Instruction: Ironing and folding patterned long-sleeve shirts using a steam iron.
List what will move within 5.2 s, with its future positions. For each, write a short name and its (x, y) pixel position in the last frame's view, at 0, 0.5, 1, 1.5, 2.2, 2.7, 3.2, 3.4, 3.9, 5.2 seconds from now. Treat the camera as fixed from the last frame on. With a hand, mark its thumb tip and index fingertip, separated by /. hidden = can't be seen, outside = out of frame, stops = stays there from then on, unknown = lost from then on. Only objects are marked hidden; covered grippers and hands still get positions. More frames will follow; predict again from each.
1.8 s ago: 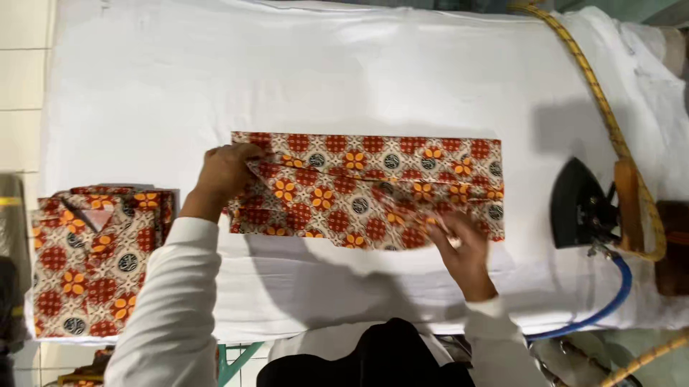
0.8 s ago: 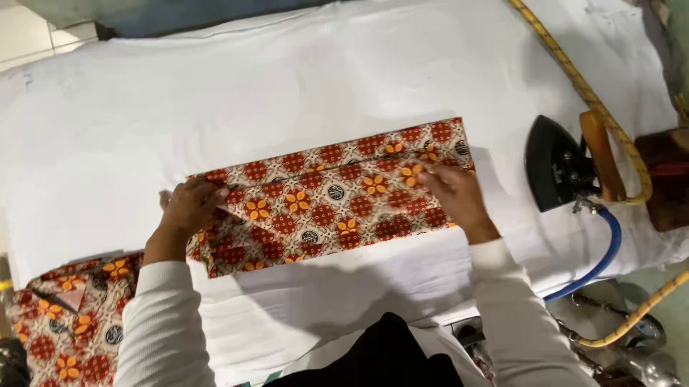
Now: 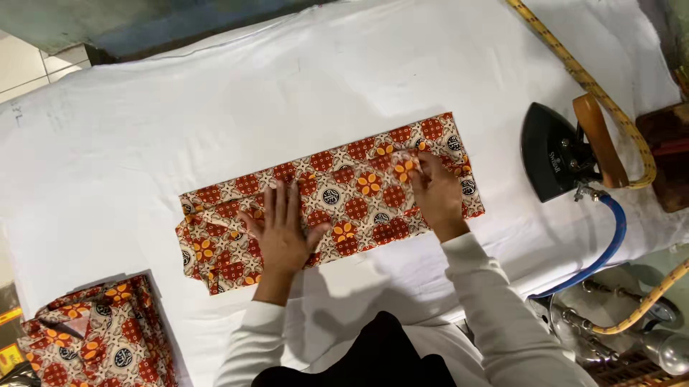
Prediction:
black steam iron with wooden handle: (563, 152) (563, 152) (563, 152) (556, 148) (435, 183) (277, 214) (461, 167) (511, 166) (537, 161) (537, 161)
left hand: (327, 218)/(294, 181) (294, 210)/(254, 183) (303, 215)/(263, 184) (332, 222)/(299, 185) (271, 224)/(258, 193) (198, 215)/(197, 208) (195, 221)/(196, 206) (207, 215)/(198, 197) (416, 149)/(449, 129) (420, 148)/(416, 116)
right hand: (412, 172)/(418, 153) (373, 182)/(384, 149) (373, 181)/(385, 147) (568, 141)/(606, 117) (442, 194)/(444, 156) (276, 223)/(278, 199) (476, 172)/(478, 167) (531, 175)/(532, 164) (533, 179)/(542, 173) (463, 184)/(464, 181)

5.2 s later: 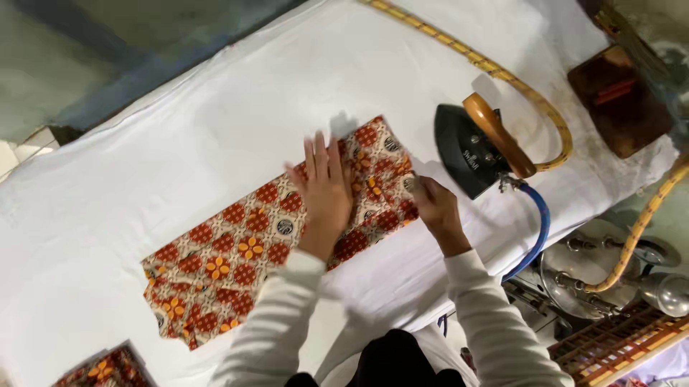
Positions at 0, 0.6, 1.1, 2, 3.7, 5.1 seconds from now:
red-orange patterned batik shirt: (278, 234) (269, 239) (261, 247) (252, 236) (290, 229) (298, 233)
left hand: (349, 165)/(336, 136) (360, 190)/(346, 161) (336, 178)/(327, 167) (335, 156)/(332, 143) (156, 254)/(146, 248) (202, 202)/(206, 189)
right hand: (408, 186)/(411, 181) (363, 182)/(367, 173) (352, 204)/(353, 192) (345, 204)/(347, 168) (202, 226)/(189, 200) (285, 323)/(284, 309)

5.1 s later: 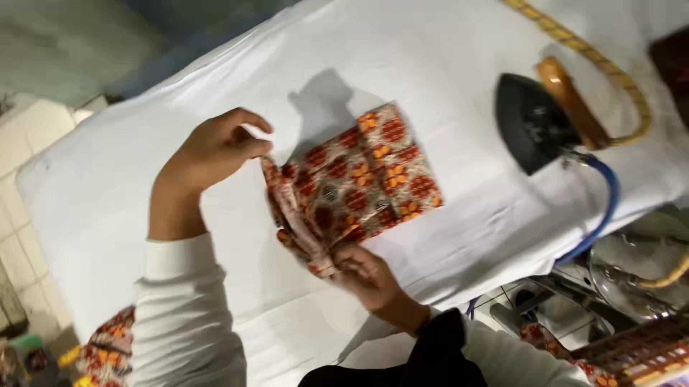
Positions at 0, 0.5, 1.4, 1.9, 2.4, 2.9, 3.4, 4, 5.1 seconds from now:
red-orange patterned batik shirt: (350, 191) (372, 180) (369, 182) (357, 180) stops
black steam iron with wooden handle: (540, 118) (540, 118) (540, 118) (540, 118) (540, 118) (540, 118) (525, 120) (462, 131) (396, 167)
left hand: (268, 146)/(271, 136) (374, 110)/(368, 94) (306, 154)/(301, 158) (340, 194)/(317, 166) (376, 204)/(339, 168) (388, 197)/(362, 162) (406, 197)/(381, 161) (321, 249)/(295, 231) (349, 206)/(309, 184)
right hand: (334, 276)/(334, 263) (430, 209)/(432, 205) (380, 131)/(379, 122) (437, 149)/(447, 160) (411, 187)/(412, 158) (385, 179)/(382, 147) (540, 130)/(568, 95) (473, 135)/(470, 88) (412, 176)/(394, 158)

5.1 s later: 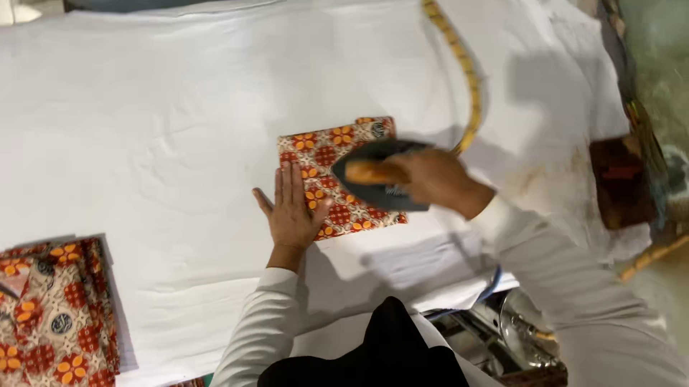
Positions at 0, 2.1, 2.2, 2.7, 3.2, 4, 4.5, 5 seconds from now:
red-orange patterned batik shirt: (340, 178) (341, 178) (344, 180) (283, 228) outside outside hidden hidden
black steam iron with wooden handle: (385, 174) (598, 175) stops
left hand: (330, 198)/(297, 164) (363, 137)/(365, 121) (369, 140)/(366, 125) (196, 260)/(178, 238) outside (51, 258)/(9, 231) unknown
right hand: (402, 186)/(388, 165) (409, 212)/(432, 182) (385, 219)/(411, 183) (359, 221)/(359, 194) (18, 313)/(34, 291) (114, 242)/(113, 227) (351, 310)/(372, 285) outside

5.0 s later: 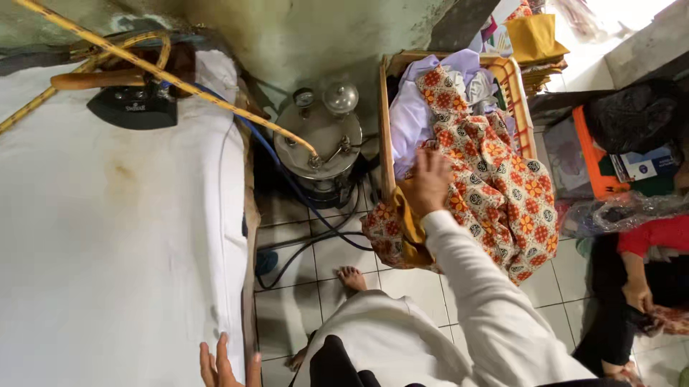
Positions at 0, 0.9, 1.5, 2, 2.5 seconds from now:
red-orange patterned batik shirt: (497, 199) (209, 337) outside outside (32, 289)
left hand: (257, 354)/(226, 338) (202, 343)/(173, 253) outside outside outside
right hand: (398, 180)/(420, 150) (261, 369)/(240, 365) (163, 303)/(154, 294) outside outside/(107, 383)

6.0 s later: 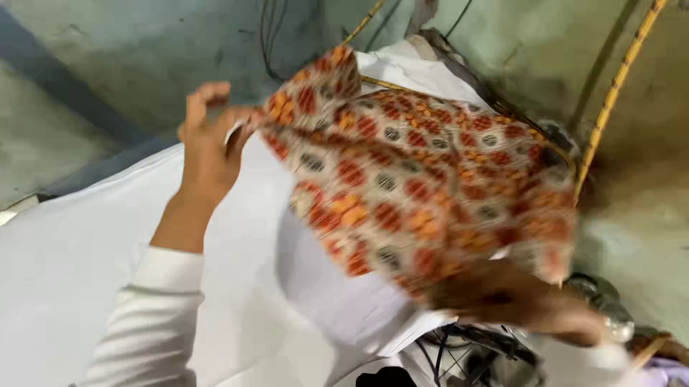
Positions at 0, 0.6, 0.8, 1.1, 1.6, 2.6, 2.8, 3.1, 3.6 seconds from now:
red-orange patterned batik shirt: (415, 177) (297, 233) (289, 236) (289, 236) (293, 242) (291, 255) (298, 241) (292, 246) (273, 244)
left hand: (250, 122)/(258, 122) (167, 249)/(162, 226) (250, 302)/(227, 273) (254, 312)/(225, 288) outside outside (133, 339)/(120, 317) (165, 287)/(167, 267) (129, 275)/(130, 273)
right hand: (470, 310)/(453, 311) (238, 362)/(225, 346) (349, 266)/(338, 256) (392, 235)/(394, 214) (426, 251)/(431, 254) (380, 254)/(377, 218) (331, 242)/(326, 213) (313, 233)/(308, 208) (311, 232)/(308, 208)

